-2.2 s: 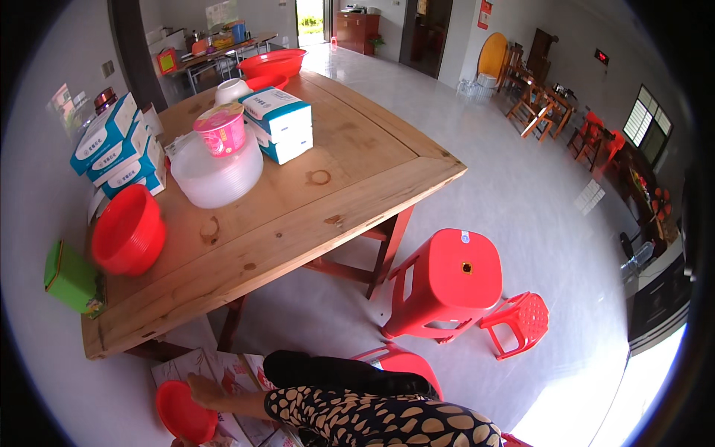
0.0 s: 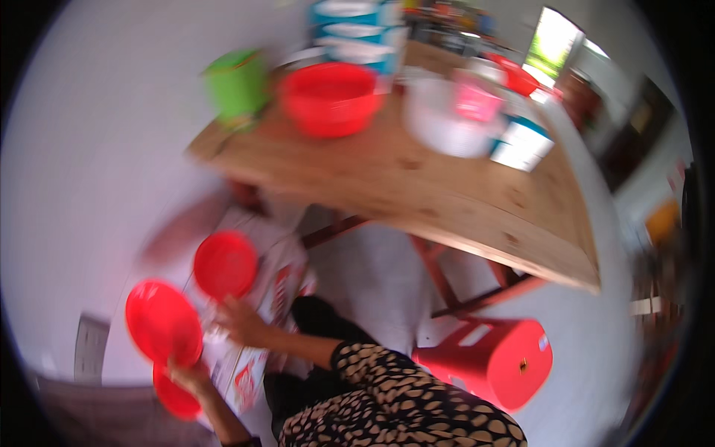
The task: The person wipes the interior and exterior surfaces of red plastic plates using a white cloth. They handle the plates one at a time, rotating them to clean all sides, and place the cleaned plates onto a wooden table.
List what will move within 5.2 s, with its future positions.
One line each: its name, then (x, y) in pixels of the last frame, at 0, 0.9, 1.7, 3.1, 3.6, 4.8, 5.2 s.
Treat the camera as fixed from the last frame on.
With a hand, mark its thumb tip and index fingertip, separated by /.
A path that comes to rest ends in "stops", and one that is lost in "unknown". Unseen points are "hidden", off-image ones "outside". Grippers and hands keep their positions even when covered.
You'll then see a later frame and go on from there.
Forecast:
red plastic bowl: (163, 323) (177, 354) (250, 323) (377, 328) (403, 334) (443, 347) (438, 345)
white cloth: (216, 330) (232, 336) (258, 355) (352, 339) (381, 335) (436, 339) (411, 333)
left hand: (193, 351)/(170, 355) (186, 386)/(159, 383) (235, 352)/(215, 337) (349, 320)/(354, 308) (383, 319)/(388, 310) (426, 333)/(432, 321) (423, 319)/(432, 316)
right hand: (228, 331)/(215, 319) (239, 335)/(229, 333) (274, 366)/(260, 357) (355, 348)/(348, 332) (385, 344)/(388, 324) (439, 348)/(449, 339) (411, 336)/(414, 323)

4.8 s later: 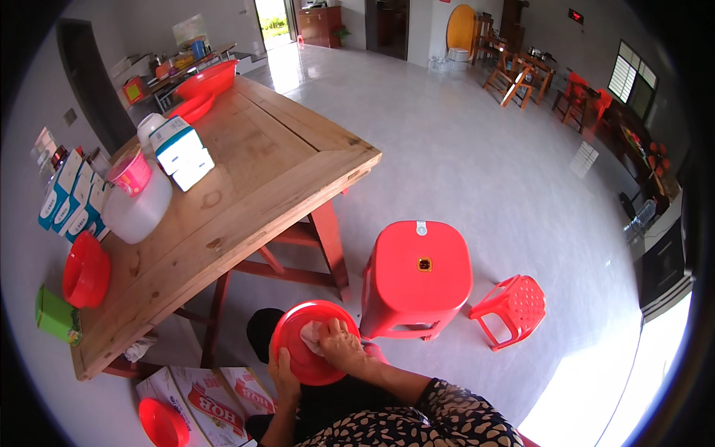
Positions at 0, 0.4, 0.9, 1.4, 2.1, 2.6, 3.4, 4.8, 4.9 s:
red plastic bowl: (315, 341) (317, 340) (310, 343) (306, 345) (306, 344) (308, 344) (307, 344) (295, 343) (295, 349)
white cloth: (313, 336) (287, 354) (309, 347) (281, 340) (310, 346) (289, 356) hidden (281, 371) (286, 380)
left hand: (284, 349)/(285, 333) (278, 339)/(286, 328) (277, 348)/(279, 334) (270, 348)/(275, 335) (273, 350)/(278, 337) (273, 350)/(280, 339) (274, 350)/(278, 340) (269, 359)/(266, 346) (265, 360)/(261, 346)
right hand: (324, 339)/(325, 325) (289, 356)/(280, 346) (317, 346)/(319, 338) (288, 340)/(284, 327) (314, 342)/(315, 338) (292, 378)/(282, 372) (292, 372)/(284, 360) (292, 384)/(283, 373) (297, 390)/(287, 379)

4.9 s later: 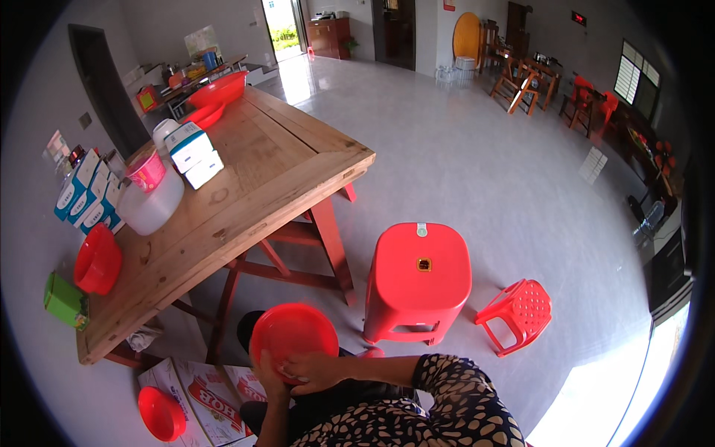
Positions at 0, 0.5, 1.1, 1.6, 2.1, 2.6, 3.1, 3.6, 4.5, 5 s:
red plastic bowl: (294, 342) (297, 340) (299, 341) (301, 342) (298, 343) (297, 344) (291, 345) (281, 351) (276, 354) (272, 355)
white cloth: (284, 372) (305, 348) (276, 337) (292, 351) (282, 368) (268, 333) (273, 368) (253, 363) (263, 367) (271, 369)
left hand: (263, 350)/(261, 338) (266, 346)/(266, 333) (269, 347)/(270, 334) (268, 349)/(272, 337) (264, 349)/(270, 340) (264, 352)/(267, 337) (260, 354)/(267, 344) (252, 364)/(259, 354) (249, 364)/(260, 353) (259, 372)/(257, 360)
right hand: (293, 382)/(285, 372) (307, 352)/(306, 349) (281, 338)/(278, 326) (310, 359)/(290, 346) (285, 372)/(276, 367) (275, 330)/(270, 322) (277, 374)/(266, 366) (268, 384)/(258, 375) (268, 379)/(265, 372) (330, 291)/(323, 269)

